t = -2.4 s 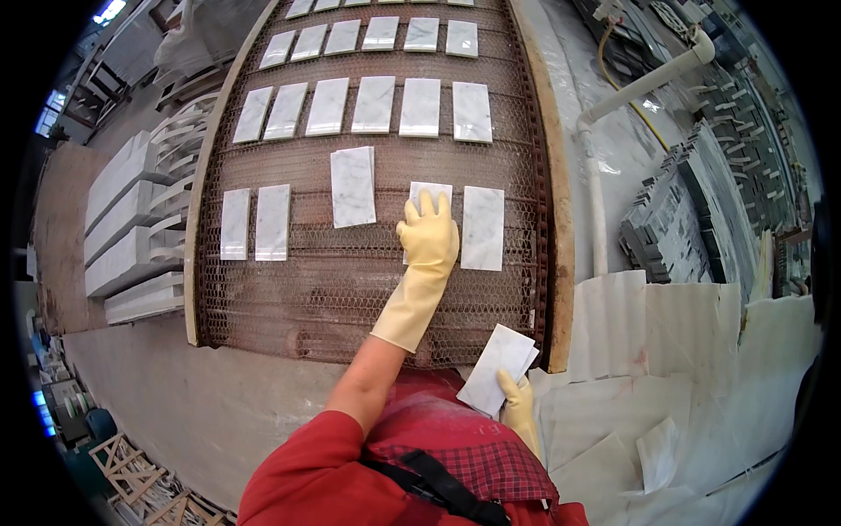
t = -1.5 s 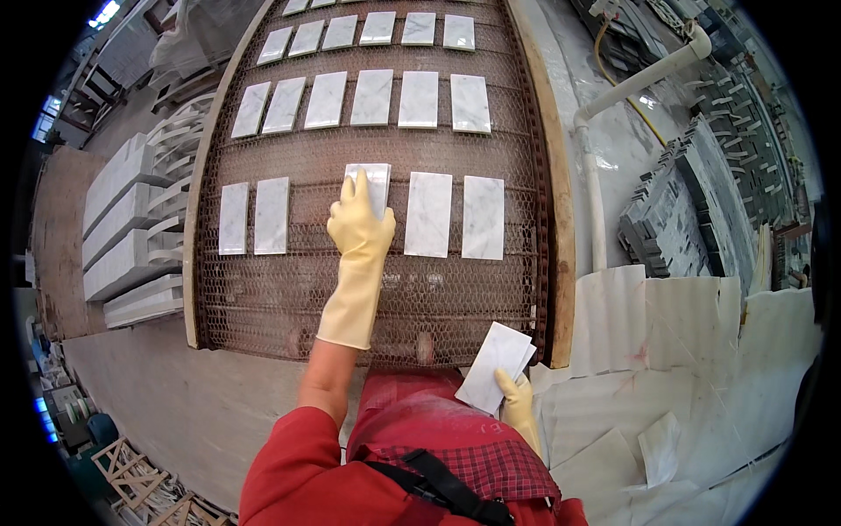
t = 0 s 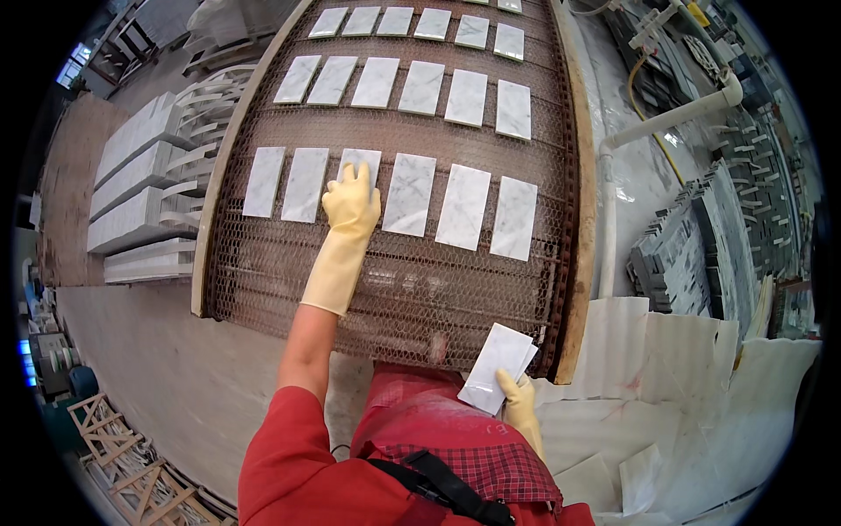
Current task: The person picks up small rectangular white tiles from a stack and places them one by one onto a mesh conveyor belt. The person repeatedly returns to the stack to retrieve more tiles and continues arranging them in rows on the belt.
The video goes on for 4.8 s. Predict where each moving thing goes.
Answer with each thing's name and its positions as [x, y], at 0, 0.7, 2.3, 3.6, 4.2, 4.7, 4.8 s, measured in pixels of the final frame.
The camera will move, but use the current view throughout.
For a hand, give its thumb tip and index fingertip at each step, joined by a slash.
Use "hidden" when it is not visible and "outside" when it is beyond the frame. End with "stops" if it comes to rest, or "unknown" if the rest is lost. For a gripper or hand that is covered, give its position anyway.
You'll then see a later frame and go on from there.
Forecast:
white marble tile: [506, 371] [477, 354] [250, 289] [252, 278] stops
white marble tile: [495, 368] [463, 349] [313, 336] [294, 285] stops
left hand: [373, 193]/[362, 166] [424, 373]/[431, 345] [269, 313]/[248, 292] [271, 351]/[251, 331] [293, 400]/[303, 406] [304, 445]/[310, 443] [294, 441]/[301, 440]
right hand: [500, 370]/[495, 361] [479, 348]/[462, 338] [312, 331]/[321, 338] [313, 325]/[318, 312] [297, 380]/[295, 372] [250, 409]/[254, 394] [237, 406]/[241, 390]

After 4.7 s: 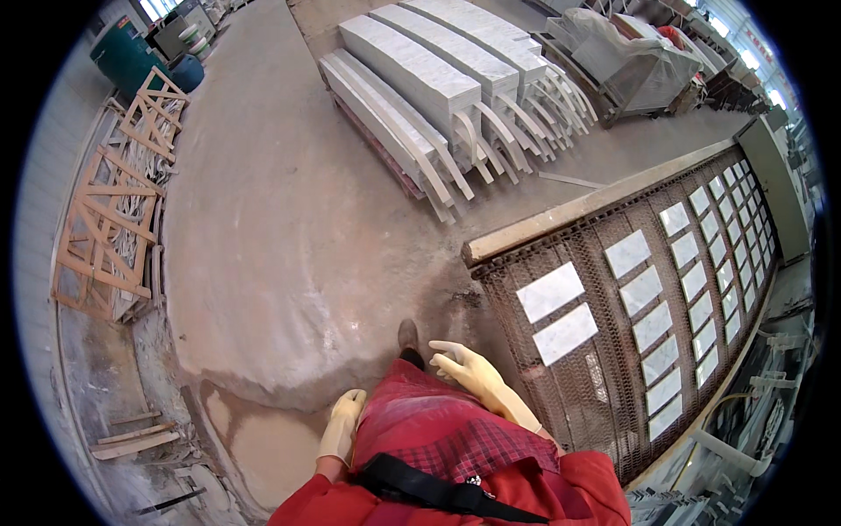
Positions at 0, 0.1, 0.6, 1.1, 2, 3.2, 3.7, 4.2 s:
long white foam strips: [392, 122] [392, 122] [392, 122] [392, 122] [398, 120] outside outside outside
left hand: [364, 390]/[362, 390] [356, 376]/[354, 378] [298, 305]/[301, 311] [297, 283]/[300, 292] [292, 223]/[293, 231] [342, 157]/[343, 162] [342, 160]/[341, 165] [385, 145]/[384, 151]
right hand: [439, 357]/[438, 343] [420, 336]/[422, 322] [375, 224]/[399, 190] [415, 184]/[437, 164] [443, 169]/[454, 160] outside outside unknown

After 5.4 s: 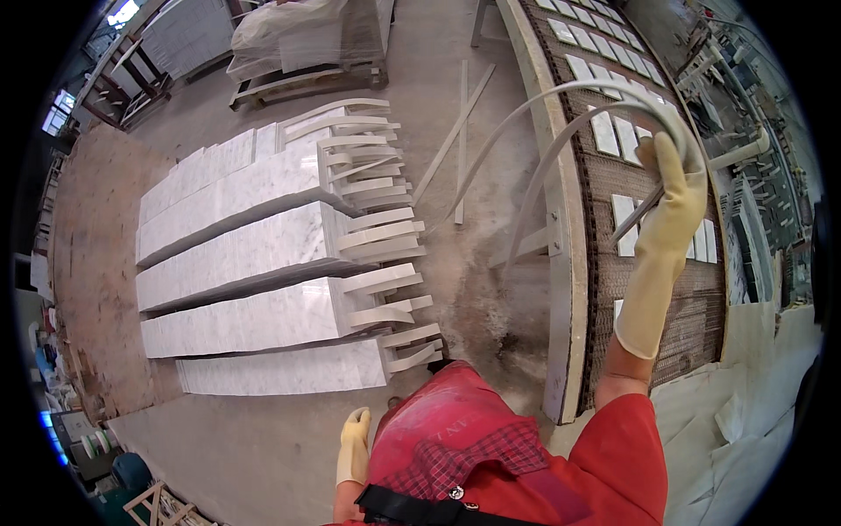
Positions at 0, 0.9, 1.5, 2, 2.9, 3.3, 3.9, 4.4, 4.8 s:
long white foam strips: [605, 97] [549, 254] [502, 89] [511, 65] [458, 118] stops
white marble tile: hidden hidden hidden hidden hidden [378, 357] [379, 356] [390, 364] [402, 366]
left hand: [368, 411]/[366, 409] [367, 391]/[366, 391] [358, 401]/[358, 400] [374, 416]/[373, 414] [381, 427]/[379, 425] [382, 442]/[383, 440] [384, 381]/[387, 381] [383, 375]/[381, 372] [416, 381]/[391, 381]
right hand: [660, 136]/[663, 120] [609, 277]/[613, 240] [528, 67]/[532, 63] [507, 75]/[523, 60] [487, 360]/[492, 352] [430, 381]/[433, 372] [375, 342]/[380, 326] [396, 349]/[402, 334] [419, 340]/[406, 341]

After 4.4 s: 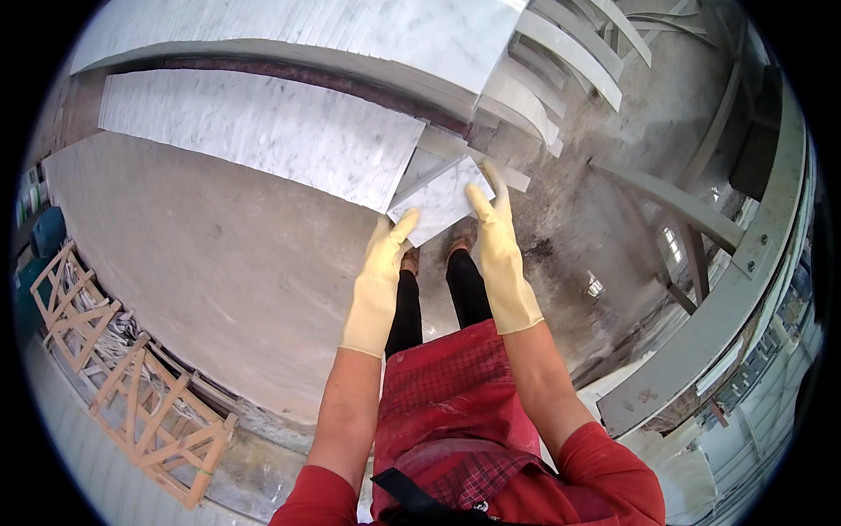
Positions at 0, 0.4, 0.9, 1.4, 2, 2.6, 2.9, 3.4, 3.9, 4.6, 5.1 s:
white marble tile: hidden hidden hidden hidden hidden hidden [711, 434] [756, 348] stops
white marble tile: hidden hidden hidden hidden hidden hidden [705, 423] [749, 332] [747, 325] [744, 330] [751, 350]
white marble tile: [440, 201] [459, 217] [514, 364] [544, 480] [620, 504] [685, 450] [705, 433] [673, 448] [684, 454] [677, 462] [703, 449]
left hand: [418, 213]/[403, 197] [467, 256]/[418, 226] [441, 391]/[428, 330] [538, 476]/[539, 427] [623, 516]/[626, 464] [693, 453]/[680, 431] [712, 436]/[702, 411] [674, 461]/[676, 414] [681, 473]/[686, 426] [675, 477]/[680, 434] [701, 465]/[707, 418]
right hand: [473, 186]/[483, 166] [514, 198]/[482, 181] [596, 334]/[556, 281] [586, 473]/[607, 408] [625, 515]/[620, 485] [689, 452]/[676, 438] [713, 425]/[703, 416] [758, 337]/[747, 327] [756, 328]/[748, 325] [750, 333]/[746, 327] [710, 445]/[703, 426]

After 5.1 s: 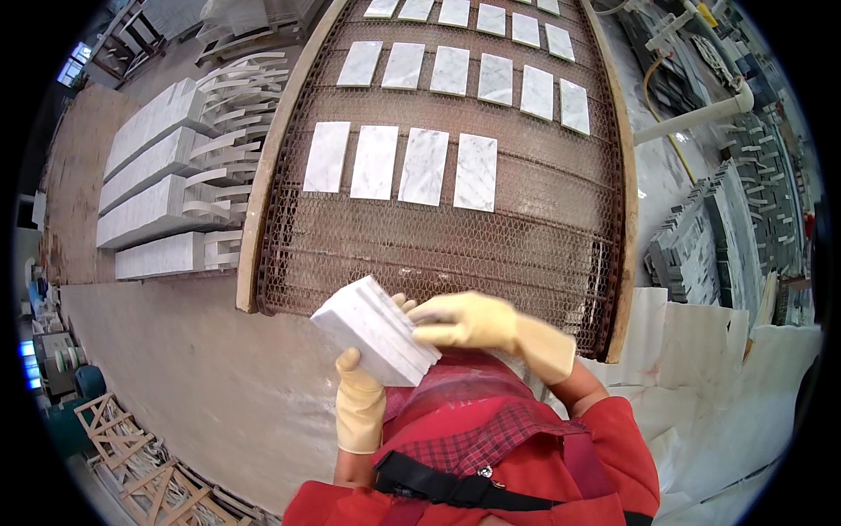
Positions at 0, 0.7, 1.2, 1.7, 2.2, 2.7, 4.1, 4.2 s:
white marble tile: hidden [518, 210] [526, 184] stops
white marble tile: hidden [510, 205] [517, 179] [564, 194] stops
white marble tile: hidden hidden hidden hidden [415, 348] [418, 343] [310, 277] [310, 277]
white marble tile: [372, 333] [384, 346] [381, 363] [393, 362] [409, 351] [405, 349] [328, 379] [328, 380]
left hand: [347, 351]/[381, 293] [369, 348]/[393, 323] [368, 366]/[388, 342] [380, 372]/[402, 341] [405, 357]/[418, 327] [401, 348]/[405, 328] [325, 372]/[335, 354] [324, 371]/[334, 353]
right hand: [418, 326]/[419, 311] [522, 206]/[515, 217] [534, 173]/[531, 187] [582, 191]/[583, 198] [441, 337]/[439, 332] [421, 331]/[423, 337] [344, 353]/[352, 350] [345, 352]/[353, 350]

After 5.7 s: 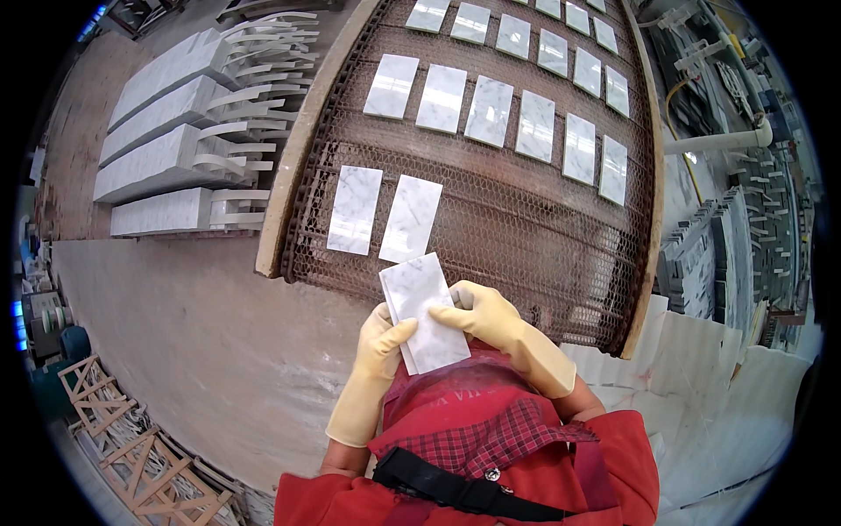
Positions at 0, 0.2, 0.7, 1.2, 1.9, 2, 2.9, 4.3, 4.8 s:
white marble tile: [427, 313] [428, 307] [464, 237] stops
white marble tile: [415, 320] [398, 319] [369, 308] [453, 302] [513, 251] [513, 251] [520, 247] [551, 255] [519, 243]
left hand: [408, 319]/[411, 300] [395, 310]/[396, 303] [357, 306]/[358, 298] [430, 299]/[431, 286] [442, 312]/[442, 297] [436, 316]/[437, 301] [354, 313]/[357, 298] [406, 332]/[409, 318] [394, 336]/[397, 320]
right hand: [431, 309]/[442, 308] [439, 295]/[443, 302] [478, 239]/[479, 248] [465, 297]/[460, 300] [541, 254]/[540, 248] [546, 257]/[544, 248] [504, 237]/[548, 214] [563, 262]/[562, 250] [494, 237]/[518, 210]

